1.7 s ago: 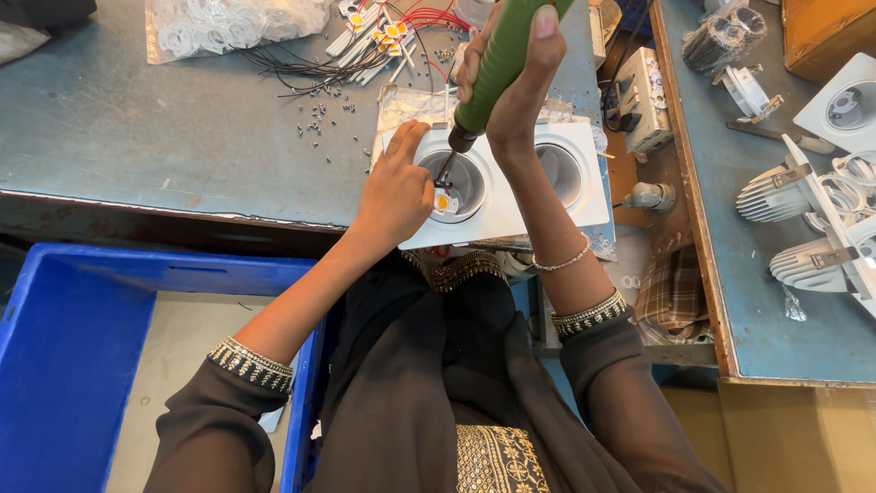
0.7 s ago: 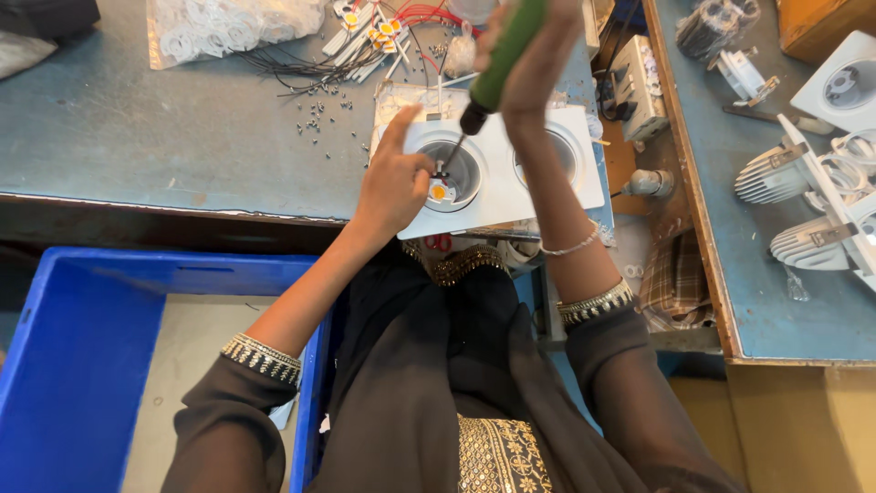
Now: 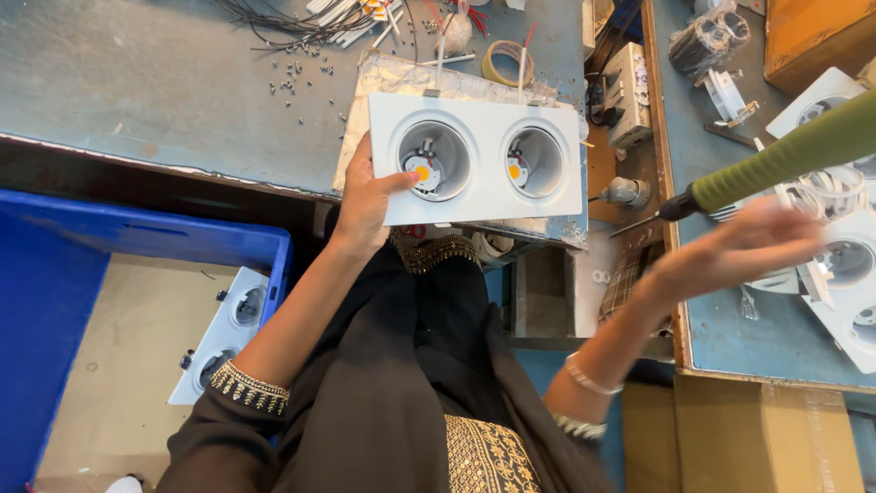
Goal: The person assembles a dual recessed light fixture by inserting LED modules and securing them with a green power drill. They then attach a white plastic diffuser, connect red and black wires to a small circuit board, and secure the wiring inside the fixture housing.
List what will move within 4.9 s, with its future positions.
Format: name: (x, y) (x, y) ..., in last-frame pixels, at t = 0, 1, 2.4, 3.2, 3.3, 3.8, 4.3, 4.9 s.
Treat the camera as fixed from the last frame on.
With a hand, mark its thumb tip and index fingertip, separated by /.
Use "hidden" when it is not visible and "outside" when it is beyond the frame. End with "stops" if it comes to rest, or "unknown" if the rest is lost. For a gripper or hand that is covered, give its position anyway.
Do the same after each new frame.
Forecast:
white dual light fixture with yellow LEDs: (476, 159) (278, 209) outside (159, 372) stops
white dual light fixture without LEDs: (226, 338) (226, 338) (226, 338) (185, 375) (140, 380) (107, 248) (349, 178) (377, 176)
wide clear tape roll: hidden hidden (322, 197) (322, 197) (322, 197) (420, 202) hidden hidden
right hand: (756, 201)/(770, 206) (338, 229)/(347, 200) (417, 183)/(408, 179) (456, 212)/(460, 205) (476, 224)/(481, 215) (415, 238)/(436, 221) (476, 228)/(464, 208) (663, 59)/(674, 49)

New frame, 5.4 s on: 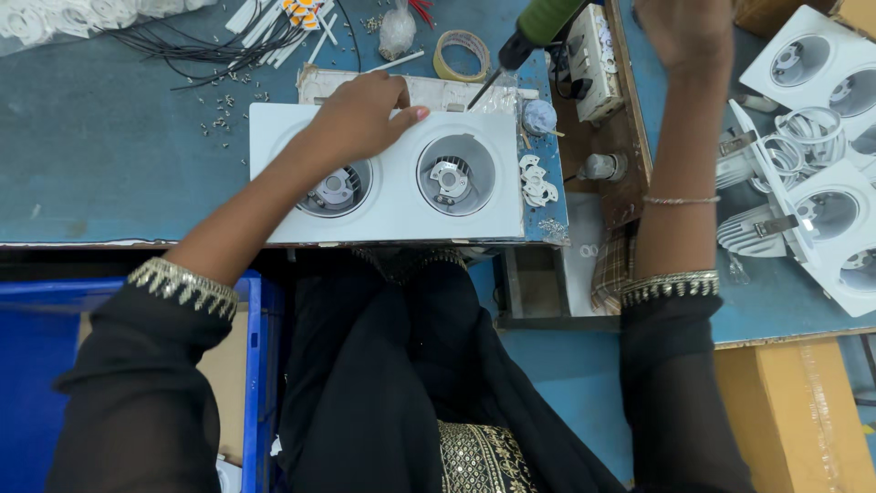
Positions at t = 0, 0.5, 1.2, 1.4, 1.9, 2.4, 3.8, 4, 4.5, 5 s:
green electric screwdriver: hidden (573, 34) (771, 140) (756, 156) (633, 119) (621, 120) (597, 104) (599, 105) (575, 132) (568, 94)
white dual light fixture without LEDs: (391, 175) (343, 215) (343, 215) (343, 215) (381, 192) (386, 185) (389, 191) (390, 191) (384, 184) (394, 187)
left hand: (425, 114)/(399, 109) (438, 259)/(438, 177) (384, 484)/(393, 383) (396, 440)/(401, 346) (405, 225)/(382, 164) (415, 217)/(394, 155) (416, 223)/(393, 163) (417, 222)/(393, 161) (417, 218)/(392, 155) (410, 216)/(390, 157)

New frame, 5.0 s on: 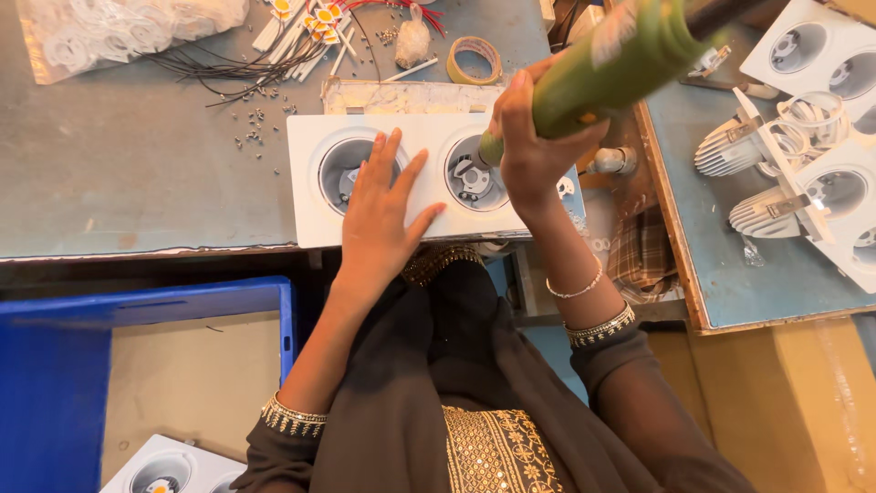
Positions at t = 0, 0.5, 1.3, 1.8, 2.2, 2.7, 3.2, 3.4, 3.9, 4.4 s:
green electric screwdriver: (589, 75) (667, 56) (415, 46) (394, 45) (392, 35) (453, 72) (445, 75) (451, 77) (449, 66) (406, 71)
left hand: (439, 203)/(421, 147) (330, 179)/(328, 157) stops
right hand: (516, 76)/(550, 52) (569, 46)/outside (340, 67)/(350, 63) (322, 66)/(332, 70) (326, 37)/(346, 36) (381, 90)/(391, 93) (369, 103)/(381, 104) (370, 107)/(381, 102) (375, 90)/(386, 94) (327, 101)/(335, 103)

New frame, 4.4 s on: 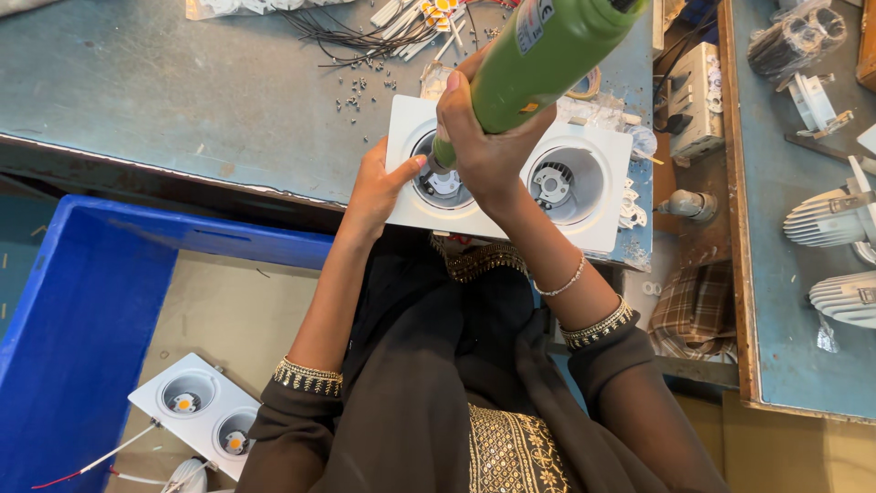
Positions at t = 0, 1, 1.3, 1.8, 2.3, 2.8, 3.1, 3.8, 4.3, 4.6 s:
green electric screwdriver: (534, 62) (547, 73) (522, 82) (516, 71) (561, 77) (551, 96) (548, 105) (588, 81) (828, 166) (814, 182)
right hand: (451, 76)/(458, 78) (459, 86)/(496, 41) (434, 105)/(464, 71) (441, 94)/(451, 85) (477, 96)/(507, 60) (464, 106)/(480, 99) (462, 111)/(478, 108) (496, 84)/(511, 75) (710, 143)/(786, 116) (697, 154)/(747, 139)

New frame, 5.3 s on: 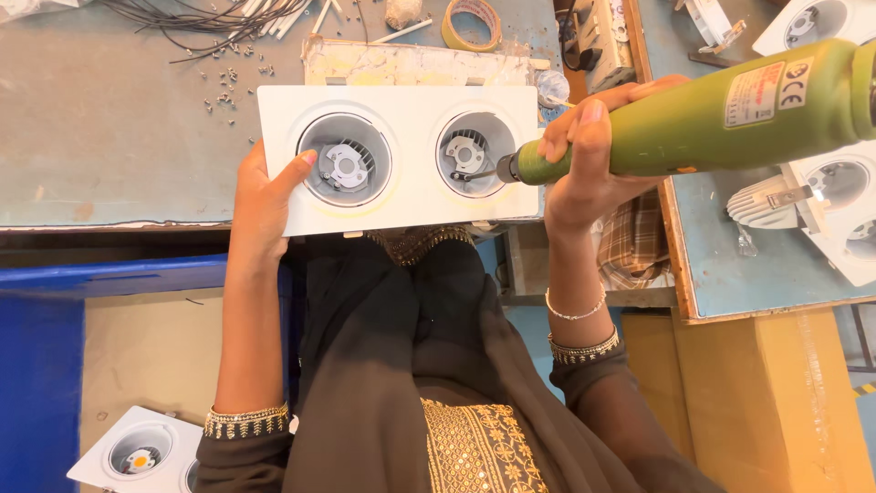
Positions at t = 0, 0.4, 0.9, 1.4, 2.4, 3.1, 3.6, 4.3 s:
green electric screwdriver: (712, 120) (678, 171) (669, 150) (693, 129) (681, 137) (660, 108) (757, 101) (776, 55)
left hand: (312, 155)/(308, 133) (308, 152)/(305, 129) (304, 156)/(300, 130) (309, 154)/(304, 133) (310, 156)/(306, 133) (305, 146)/(263, 98) (457, 156)/(460, 164) (465, 145)/(464, 145)
right hand: (592, 108)/(632, 90) (575, 132)/(623, 119) (564, 123)/(617, 101) (576, 111)/(620, 90) (559, 116)/(593, 106) (552, 101)/(609, 67) (797, 36)/(779, 53) (771, 29)/(785, 2)

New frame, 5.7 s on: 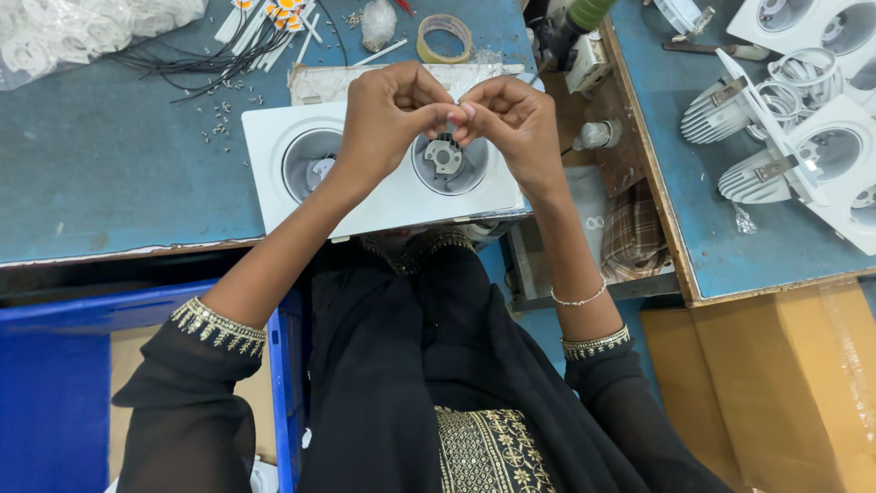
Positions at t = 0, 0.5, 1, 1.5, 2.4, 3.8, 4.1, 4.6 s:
small black wire clamp: (456, 115) (447, 89) (377, 78) (204, 169) hidden (182, 180) stops
small black wire clamp: (319, 195) (319, 195) (317, 192) (316, 188) hidden (296, 144) (292, 148) (276, 141)
left hand: (455, 106)/(443, 105) (450, 89)/(438, 92) (377, 68)/(369, 75) (202, 162)/(189, 171) (207, 163)/(204, 156) (286, 137)/(288, 138) (280, 136)/(283, 138) (280, 143)/(271, 135)
right hand: (467, 105)/(463, 105) (462, 91)/(457, 82) (394, 78)/(396, 71) (325, 192)/(324, 183) (325, 187)/(329, 180) (311, 143)/(309, 135) (304, 142)/(300, 137) (292, 143)/(293, 138)

